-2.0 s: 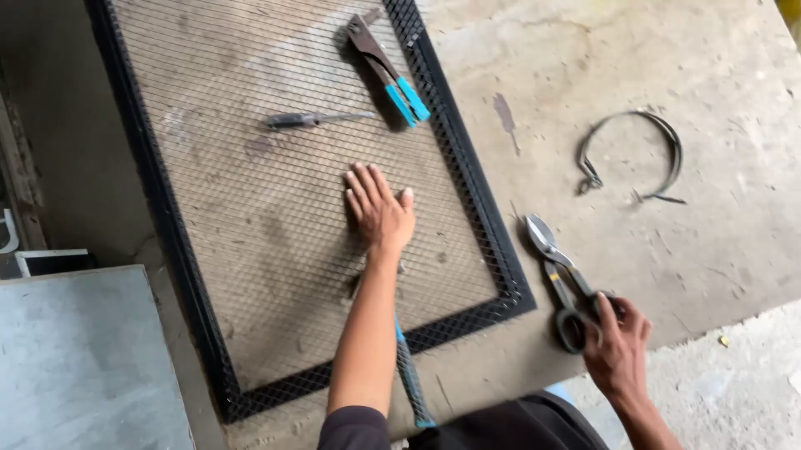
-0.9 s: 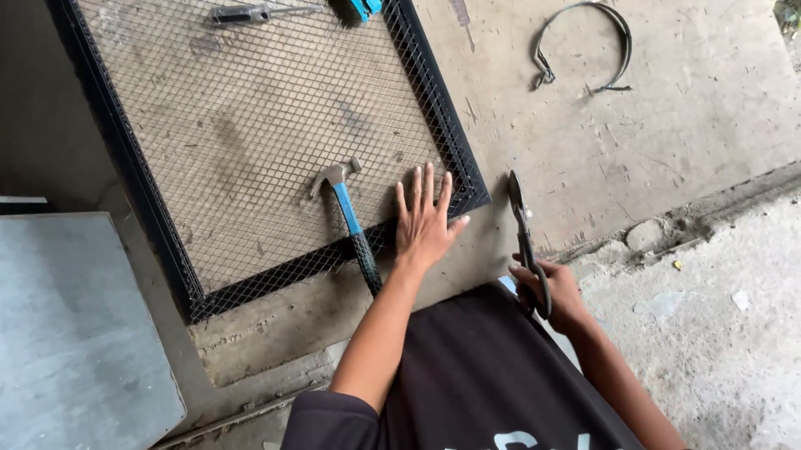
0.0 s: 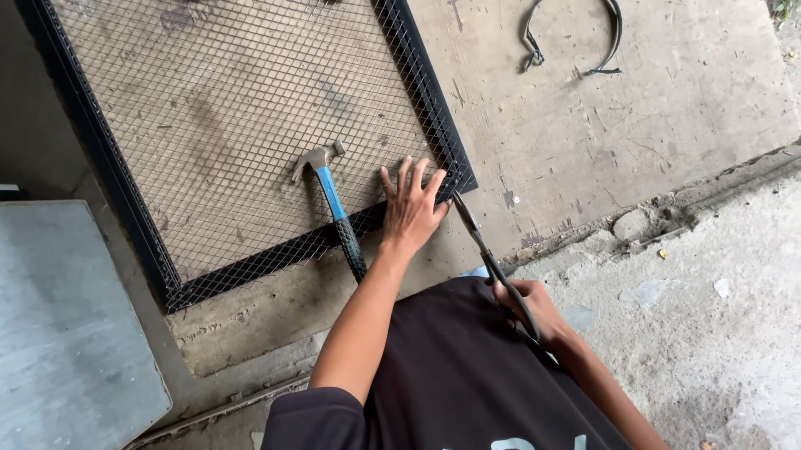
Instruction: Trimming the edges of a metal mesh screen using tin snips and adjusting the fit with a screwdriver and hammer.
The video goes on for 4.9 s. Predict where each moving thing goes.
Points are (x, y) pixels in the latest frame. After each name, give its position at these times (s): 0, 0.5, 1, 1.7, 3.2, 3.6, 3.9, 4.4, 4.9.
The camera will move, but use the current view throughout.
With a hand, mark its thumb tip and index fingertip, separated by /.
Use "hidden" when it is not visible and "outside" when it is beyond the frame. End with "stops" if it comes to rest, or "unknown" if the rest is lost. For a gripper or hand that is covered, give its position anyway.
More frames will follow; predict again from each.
tin snips with dark handles: (489, 260) (488, 250) (489, 251) (473, 231) (478, 229) (469, 220) stops
metal mesh sheet: (250, 127) (251, 136) (255, 139) (249, 140) (254, 139) stops
right hand: (489, 285)/(499, 310) (488, 271)/(495, 299) (479, 278)/(494, 298) (472, 249)/(473, 280) (482, 246)/(485, 281) (468, 238)/(463, 259) (469, 242)/(468, 261) (471, 232)/(464, 252) (464, 237)/(471, 263)

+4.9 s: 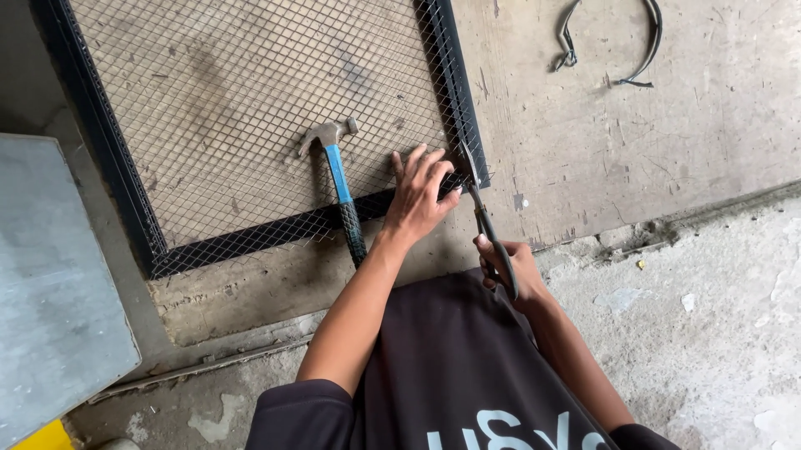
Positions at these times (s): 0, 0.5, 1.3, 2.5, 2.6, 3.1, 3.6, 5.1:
tin snips with dark handles: (483, 216) (484, 214) (479, 194) (473, 170) (474, 172) (509, 196) (520, 205) (470, 147)
metal mesh sheet: (263, 109) (267, 109) (263, 108) (263, 105) (264, 109) (266, 107) (269, 107) (261, 82)
right hand: (474, 237)/(475, 263) (470, 236)/(486, 266) (476, 212)/(467, 226) (463, 197)/(470, 222) (460, 197)/(472, 223) (499, 222)/(505, 246) (512, 234)/(504, 247) (466, 168)/(468, 198)

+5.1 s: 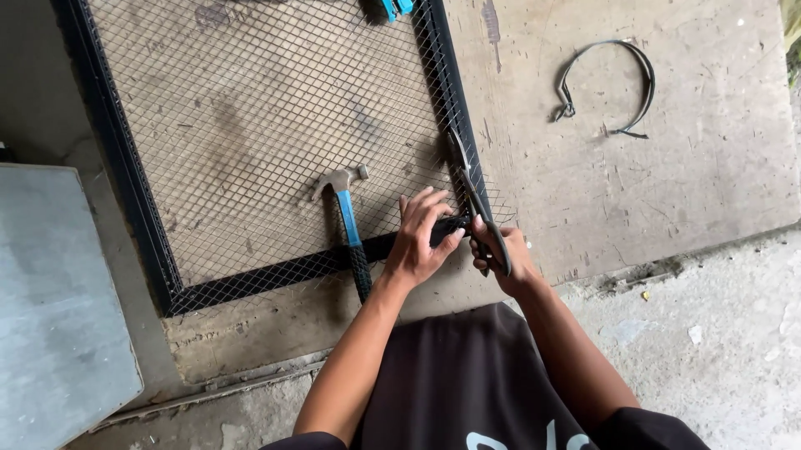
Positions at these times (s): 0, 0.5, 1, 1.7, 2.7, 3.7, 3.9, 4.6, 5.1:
tin snips with dark handles: (474, 195) (472, 197) (523, 228) (488, 230) (472, 179) (465, 156) (465, 162) (462, 140) (460, 126)
metal mesh sheet: (280, 138) (283, 139) (277, 136) (279, 136) (278, 139) (274, 135) (272, 132) (271, 111) (270, 104)
left hand: (464, 231)/(452, 215) (464, 231)/(452, 215) (467, 234)/(455, 216) (455, 233)/(448, 217) (454, 234)/(451, 215) (451, 228)/(447, 210) (452, 231)/(448, 211) (446, 228)/(442, 211) (444, 225)/(441, 208)
right hand: (471, 216)/(472, 242) (458, 220)/(469, 245) (529, 249)/(512, 276) (493, 244)/(486, 281) (463, 201)/(478, 233) (457, 188)/(464, 204) (459, 196)/(464, 209) (452, 174)/(456, 187) (457, 161)/(459, 175)

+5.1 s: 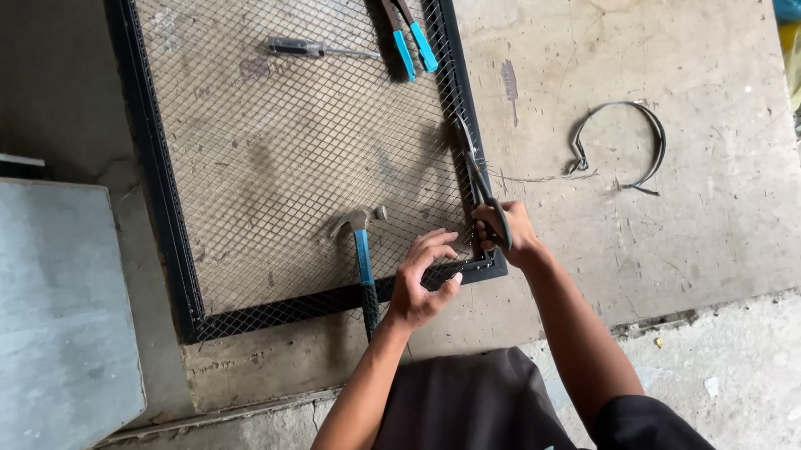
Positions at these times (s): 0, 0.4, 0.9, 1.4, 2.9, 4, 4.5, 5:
tin snips with dark handles: (478, 177) (475, 171) (474, 161) (474, 163) (470, 131) (465, 102) (464, 89) (464, 90)
metal mesh sheet: (305, 157) (307, 149) (304, 145) (305, 147) (302, 147) (303, 144) (302, 141) (302, 138)
left hand: (461, 276)/(458, 259) (460, 276)/(456, 258) (457, 278)/(454, 259) (454, 277)/(453, 258) (449, 278)/(449, 260) (449, 279)/(448, 262) (441, 276)/(441, 259) (436, 275)/(436, 258)
right hand: (474, 210)/(475, 222) (467, 204)/(469, 215) (469, 194)/(472, 206) (467, 197)/(469, 207) (468, 165)/(470, 175) (462, 136)/(466, 145) (455, 127)/(459, 131) (458, 131)/(463, 135)

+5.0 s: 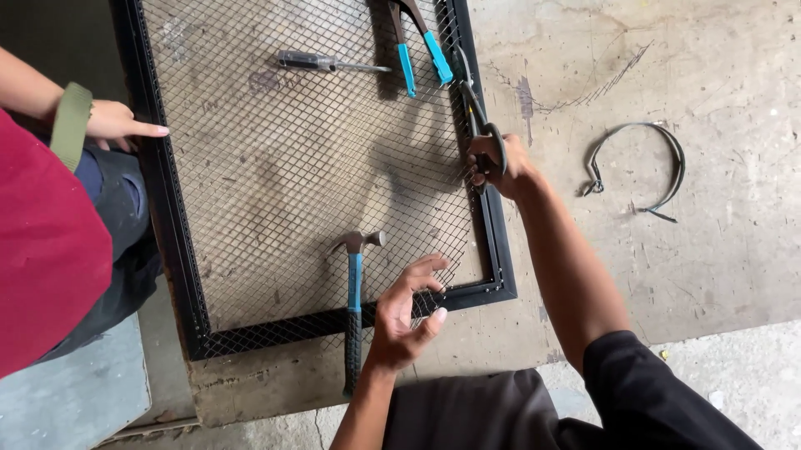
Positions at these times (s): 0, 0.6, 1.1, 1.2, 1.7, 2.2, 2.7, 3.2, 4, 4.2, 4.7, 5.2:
tin snips with dark handles: (477, 110) (478, 119) (477, 102) (478, 100) (488, 110) (592, 184) (596, 194) (596, 194) (596, 194) (596, 194) (596, 194) (588, 191)
metal mesh sheet: (310, 165) (316, 161) (313, 161) (314, 162) (322, 163) (320, 174) (321, 172) (325, 137) (325, 137) (325, 137) (325, 137) (320, 155)
hand riveter with turquoise grips: (414, 35) (414, 35) (414, 35) (414, 35) (414, 35) (414, 35) (414, 35) (414, 35) (414, 35) (414, 25) (386, 31) (386, 31)
left hand: (446, 313)/(445, 293) (445, 315)/(447, 297) (445, 317)/(447, 298) (446, 318)/(448, 300) (460, 312)/(458, 293) (492, 304)/(483, 260) (460, 251)/(472, 242) (467, 145)/(462, 112) (472, 116)/(457, 86) (464, 102)/(455, 113) (465, 193)/(452, 160) (476, 201)/(456, 166)
right hand: (469, 151)/(474, 154) (468, 152)/(473, 161) (473, 140)/(475, 153) (475, 139)/(478, 146) (487, 140)/(493, 155) (598, 225)/(609, 205) (474, 284)/(475, 253) (474, 288)/(477, 253) (473, 286)/(479, 250) (473, 286)/(479, 249) (535, 260)/(541, 235) (572, 239)/(595, 212)

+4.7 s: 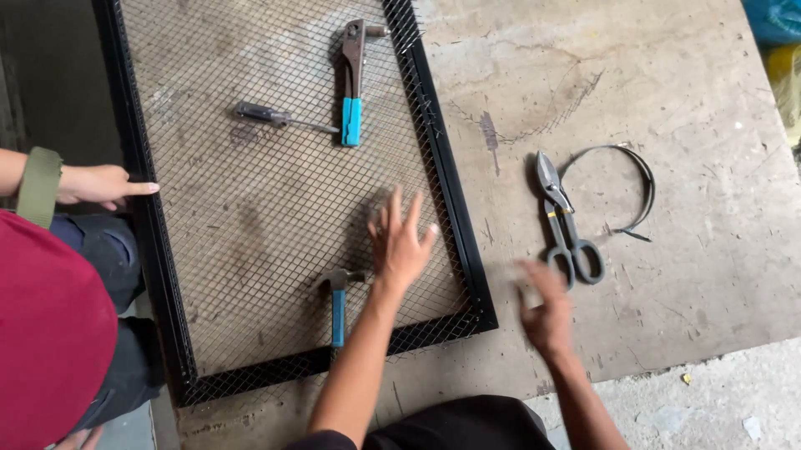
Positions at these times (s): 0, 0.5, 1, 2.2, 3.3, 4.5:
tin snips with dark handles: (562, 221) (556, 216) (555, 219) (429, 178) (431, 179) (481, 197)
metal mesh sheet: (290, 188) (287, 200) (281, 194) (275, 200) (273, 203) (276, 190)
left hand: (434, 226)/(420, 195) (448, 233)/(427, 199) (446, 209)/(425, 203) (442, 202)/(429, 203) (435, 210)/(425, 205) (430, 182)/(416, 142)
right hand: (512, 287)/(516, 262) (550, 264)/(569, 235) (543, 260)/(564, 233) (429, 194)/(445, 231) (432, 196)/(451, 231) (476, 220)/(481, 240)

